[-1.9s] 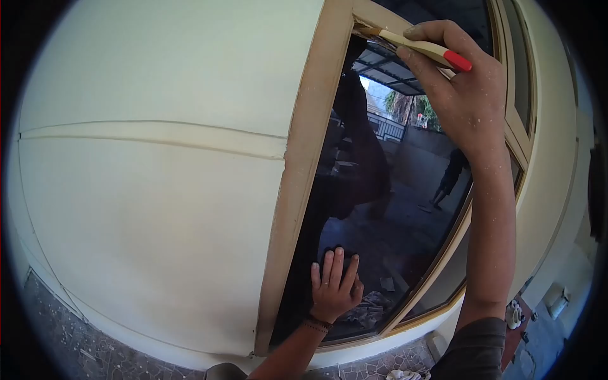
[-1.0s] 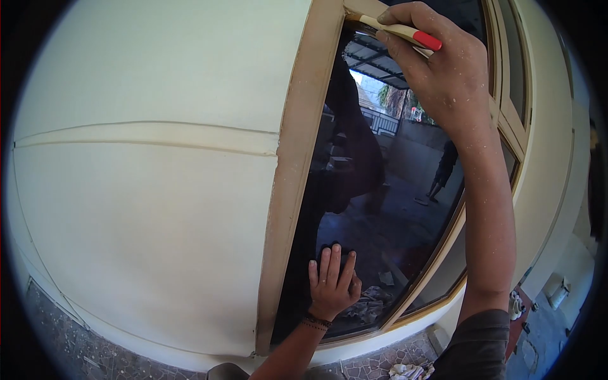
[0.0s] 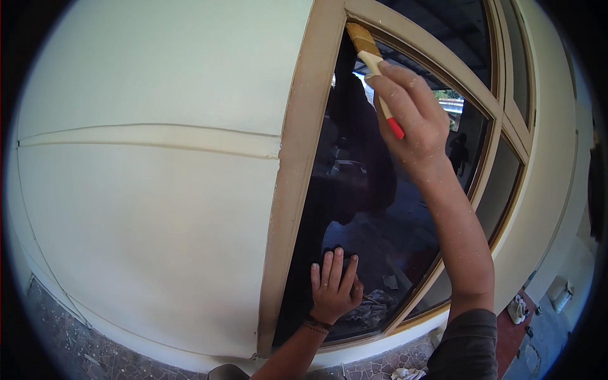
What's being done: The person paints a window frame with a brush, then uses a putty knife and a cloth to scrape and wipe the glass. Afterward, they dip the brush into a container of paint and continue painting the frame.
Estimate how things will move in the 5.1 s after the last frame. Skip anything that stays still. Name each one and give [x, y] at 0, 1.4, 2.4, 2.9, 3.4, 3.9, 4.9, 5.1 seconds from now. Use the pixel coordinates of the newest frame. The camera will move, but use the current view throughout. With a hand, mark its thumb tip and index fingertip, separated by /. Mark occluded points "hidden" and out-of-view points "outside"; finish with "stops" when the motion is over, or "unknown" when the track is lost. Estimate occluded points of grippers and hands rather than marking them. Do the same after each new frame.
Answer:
paintbrush with red-tipped wooden handle: [375, 71] [389, 79] [383, 69] [392, 99] [381, 80] [375, 70] [398, 81] [385, 78]
right hand: [379, 94]/[374, 77] [382, 103]/[385, 91] [379, 94]/[380, 81] [384, 115]/[393, 111] [372, 96]/[385, 85] [364, 86]/[376, 75] [389, 96]/[400, 86] [379, 93]/[389, 85]

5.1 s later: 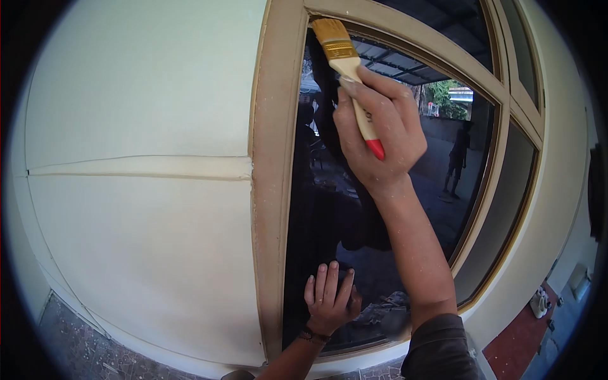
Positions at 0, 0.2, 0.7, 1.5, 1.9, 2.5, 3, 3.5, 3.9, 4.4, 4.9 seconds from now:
paintbrush with red-tipped wooden handle: [349, 76] [346, 70] [372, 71] [392, 78] [402, 81] [425, 90] [437, 94] [449, 100] [461, 106] [468, 111] [474, 114]
right hand: [346, 94]/[353, 84] [342, 86]/[349, 73] [364, 86]/[373, 75] unknown

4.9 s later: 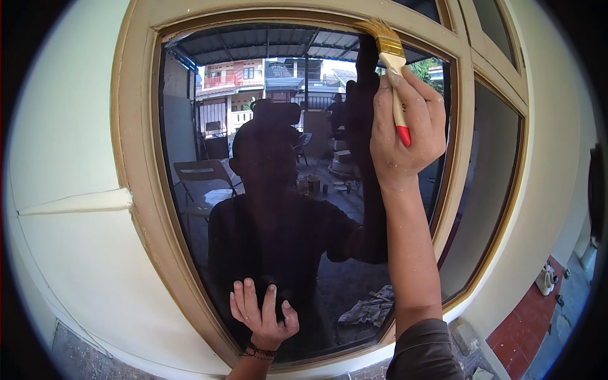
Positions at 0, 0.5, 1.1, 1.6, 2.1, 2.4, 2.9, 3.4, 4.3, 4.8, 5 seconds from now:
paintbrush with red-tipped wooden handle: [393, 69] [436, 95] [426, 80] [398, 68] [381, 63] [360, 58] [321, 54] [259, 64] [302, 67] [168, 91] [156, 103]
right hand: [385, 84]/[396, 73] [429, 105]/[438, 99] [418, 84]/[427, 74] [384, 72]/[397, 60] [366, 66]/[379, 55] [346, 64]/[359, 51] [310, 64]/[319, 44] [254, 80]/[255, 61] [297, 89]/[301, 69] [174, 110]/[159, 96] [165, 120]/[152, 109]

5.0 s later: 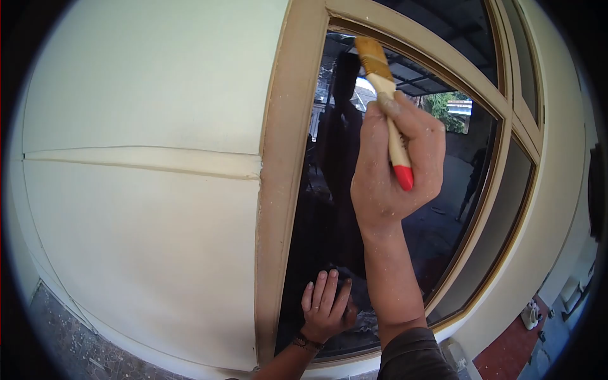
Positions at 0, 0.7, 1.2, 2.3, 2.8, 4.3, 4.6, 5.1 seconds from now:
paintbrush with red-tipped wooden handle: [386, 97] [484, 231] [513, 162] [468, 119] [442, 99] [384, 73] [391, 68] [415, 77]
left hand: [348, 301]/[346, 282] [360, 288]/[357, 269] [399, 208]/[399, 169] [392, 213]/[393, 172] [392, 212]/[390, 173] [366, 211]/[374, 187] stops
right hand: [378, 113]/[392, 103] [487, 245]/[490, 238] [521, 170]/[521, 163] [465, 120]/[472, 126] [433, 99]/[444, 101] [379, 83]/[394, 82] [385, 78]/[400, 79] [407, 86]/[423, 88]

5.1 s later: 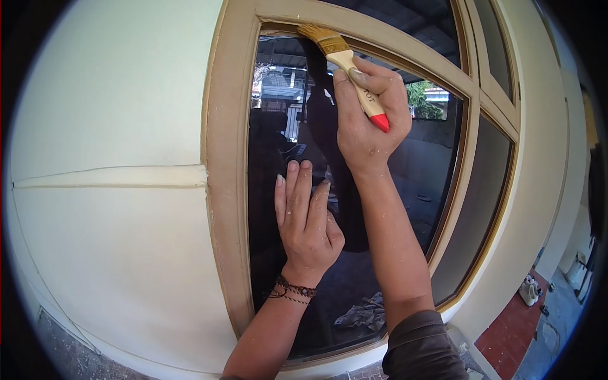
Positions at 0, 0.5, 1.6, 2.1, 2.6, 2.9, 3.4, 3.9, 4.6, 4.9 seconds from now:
paintbrush with red-tipped wooden handle: [346, 66] [378, 76] [453, 181] [461, 261] [471, 271] [479, 281] [476, 271] [375, 328] outside outside
left hand: [317, 208]/[325, 183] [317, 207]/[325, 184] [337, 161]/[341, 148] [330, 10]/[331, 4] outside [363, 368]/[352, 363] [387, 214]/[395, 172] [306, 370]/[304, 359] outside outside
right hand: [340, 77]/[354, 76] [371, 84]/[386, 86] [457, 194]/[466, 195] [468, 275]/[474, 270] [480, 282]/[482, 279] [487, 290]/[488, 286] [478, 284]/[484, 280] [388, 339]/[386, 329] outside outside

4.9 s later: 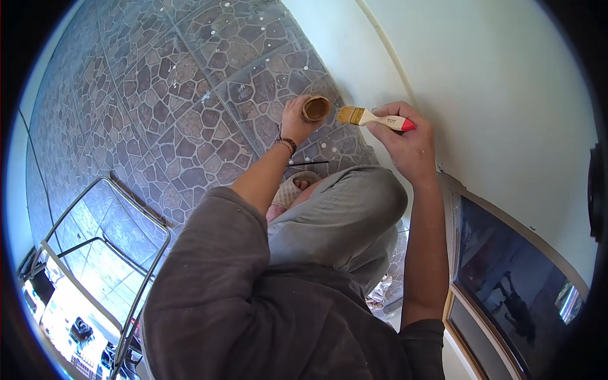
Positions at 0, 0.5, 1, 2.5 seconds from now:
paintbrush with red-tipped wooden handle: [373, 119] [370, 120] [415, 164] [479, 305]
small cup of brown paint: [315, 109] [330, 110] [339, 122] [413, 165]
left hand: [322, 122]/[311, 96] [340, 126]/[325, 87] [348, 139]/[334, 93] [404, 191]/[426, 132]
right hand: [374, 125]/[379, 117] [376, 123]/[378, 110] [424, 172]/[425, 155] [477, 307]/[496, 305]

